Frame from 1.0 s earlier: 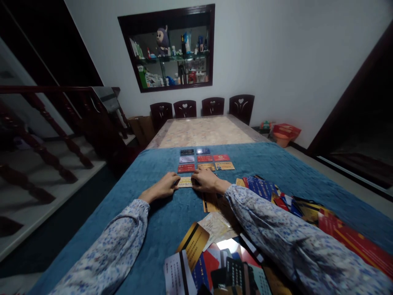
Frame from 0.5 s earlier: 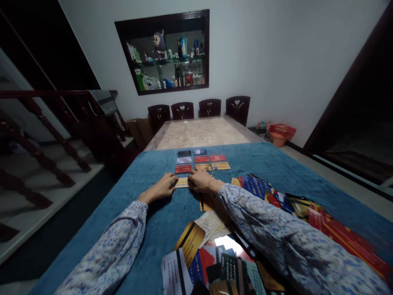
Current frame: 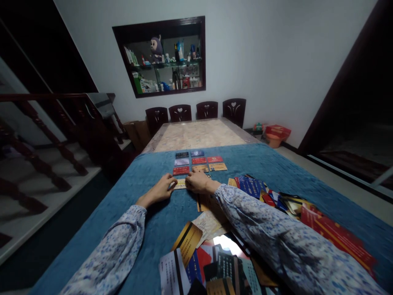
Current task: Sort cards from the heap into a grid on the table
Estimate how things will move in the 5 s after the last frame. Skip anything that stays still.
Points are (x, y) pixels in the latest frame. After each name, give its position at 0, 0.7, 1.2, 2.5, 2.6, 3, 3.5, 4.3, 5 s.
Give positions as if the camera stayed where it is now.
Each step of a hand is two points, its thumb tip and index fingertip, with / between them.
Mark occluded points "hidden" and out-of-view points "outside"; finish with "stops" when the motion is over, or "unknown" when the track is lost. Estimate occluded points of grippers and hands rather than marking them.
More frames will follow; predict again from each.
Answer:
left hand: (174, 186)/(178, 185) (179, 185)/(182, 183) (196, 190)/(203, 186) (219, 194)/(224, 191) (219, 194)/(224, 191) (220, 191)/(225, 188) (228, 192)/(233, 187) (224, 196)/(228, 190) (220, 197)/(224, 189)
right hand: (188, 187)/(189, 185) (202, 180)/(199, 176) (232, 178)/(230, 178) (237, 194)/(230, 189) (237, 194)/(230, 188) (234, 199)/(237, 186) unknown

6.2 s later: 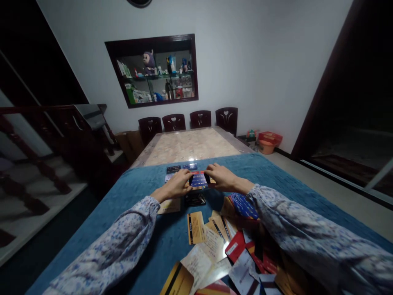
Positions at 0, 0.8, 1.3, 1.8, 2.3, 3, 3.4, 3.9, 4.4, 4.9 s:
blue card with white text: (198, 180) (190, 165) stops
tan card with patterned black stripe: (196, 227) (196, 227) (196, 227) (196, 227) (196, 227) (196, 227) (196, 227) (196, 227) (196, 227) (188, 231)
left hand: (190, 187)/(196, 178) (185, 170)/(185, 167) (185, 171)/(185, 168) (185, 172)/(186, 170) (184, 172)/(187, 169) (185, 180)/(190, 174) (185, 204)/(199, 193) (178, 231)/(201, 218) (173, 241)/(200, 223) (175, 246)/(192, 233)
right hand: (209, 186)/(205, 177) (198, 169)/(195, 165) (197, 169)/(194, 166) (198, 170)/(195, 168) (199, 169)/(194, 166) (203, 169)/(198, 166) (204, 184)/(201, 184) (205, 219)/(203, 216) (199, 232)/(200, 230) (188, 251)/(195, 235)

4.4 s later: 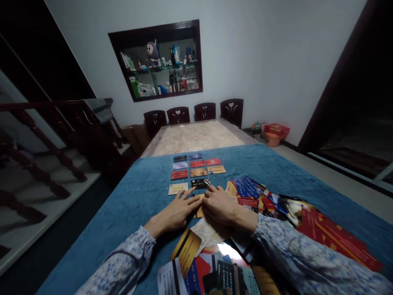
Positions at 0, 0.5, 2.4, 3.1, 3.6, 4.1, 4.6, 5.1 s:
tan card with patterned black stripe: (200, 206) (196, 208) (195, 205) (193, 200) stops
left hand: (183, 215)/(206, 201) (185, 219)/(199, 209) (187, 211)/(193, 212) (183, 205)/(191, 198) (183, 203)/(191, 196) (184, 208)/(192, 192) stops
right hand: (205, 209)/(205, 208) (195, 222)/(202, 211) (207, 212)/(205, 211) (205, 200)/(201, 199) (205, 200)/(198, 195) (206, 201)/(197, 193) (204, 200)/(197, 192) (202, 199)/(199, 192)

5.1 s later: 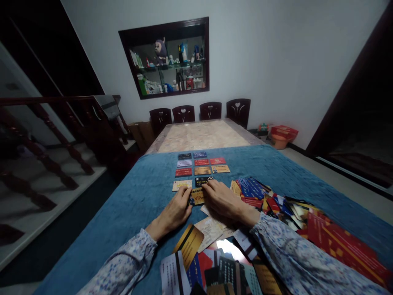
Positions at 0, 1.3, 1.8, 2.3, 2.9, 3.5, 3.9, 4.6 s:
tan card with patterned black stripe: (197, 197) (217, 167) (220, 166) stops
left hand: (188, 205)/(195, 188) (208, 173)/(211, 166) (214, 172)/(213, 169) (213, 172)/(213, 170) (213, 173)/(212, 172) (214, 173)/(213, 172) (215, 173)/(214, 171) (212, 179)/(216, 176)
right hand: (205, 196)/(202, 190) (227, 170)/(222, 166) (228, 171)/(226, 168) (228, 172)/(225, 168) (227, 172)/(225, 170) (228, 171)/(226, 169) (228, 170)/(225, 169) (229, 173)/(222, 168)

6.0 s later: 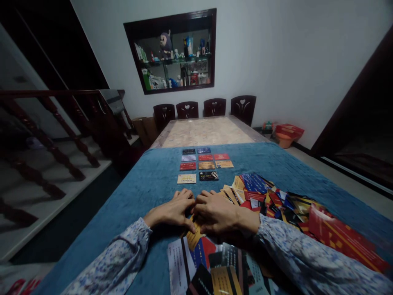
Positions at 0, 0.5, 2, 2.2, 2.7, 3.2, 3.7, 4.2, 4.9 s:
gold card with black stripe: (194, 234) (195, 223) (198, 198) (198, 198) (199, 193) (198, 191) (198, 192) stops
left hand: (200, 233)/(193, 215) (194, 212)/(191, 211) (185, 201)/(187, 209) (185, 199)/(189, 205) (187, 199)/(194, 202) (194, 193)/(197, 192) (191, 194)/(193, 195) (184, 197)/(186, 196) (187, 196)/(192, 192)
right hand: (200, 233)/(194, 216) (200, 226)/(199, 216) (206, 199)/(205, 202) (207, 199)/(205, 200) (205, 192)/(204, 193) (201, 193)/(200, 190) (202, 196)/(199, 191) (206, 196)/(203, 195) (208, 195)/(202, 190)

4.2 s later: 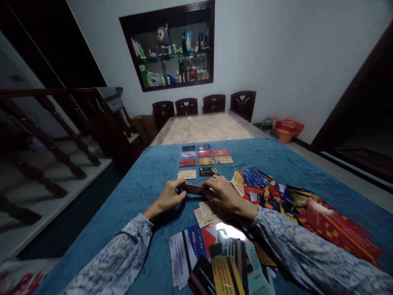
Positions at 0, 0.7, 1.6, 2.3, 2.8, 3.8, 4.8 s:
gold card with black stripe: (194, 189) (196, 189) (196, 187) (197, 187) (199, 182) (205, 160) (205, 161)
left hand: (184, 192)/(186, 192) (187, 192)/(192, 187) (188, 191)/(195, 183) (190, 193)/(196, 178) (192, 190)/(197, 176) (200, 164)/(200, 162) (200, 166)/(200, 164)
right hand: (206, 191)/(203, 190) (207, 190)/(202, 185) (208, 192)/(201, 182) (207, 187)/(203, 180) (210, 189)/(206, 178) (213, 164)/(212, 161) (213, 165)/(211, 161)

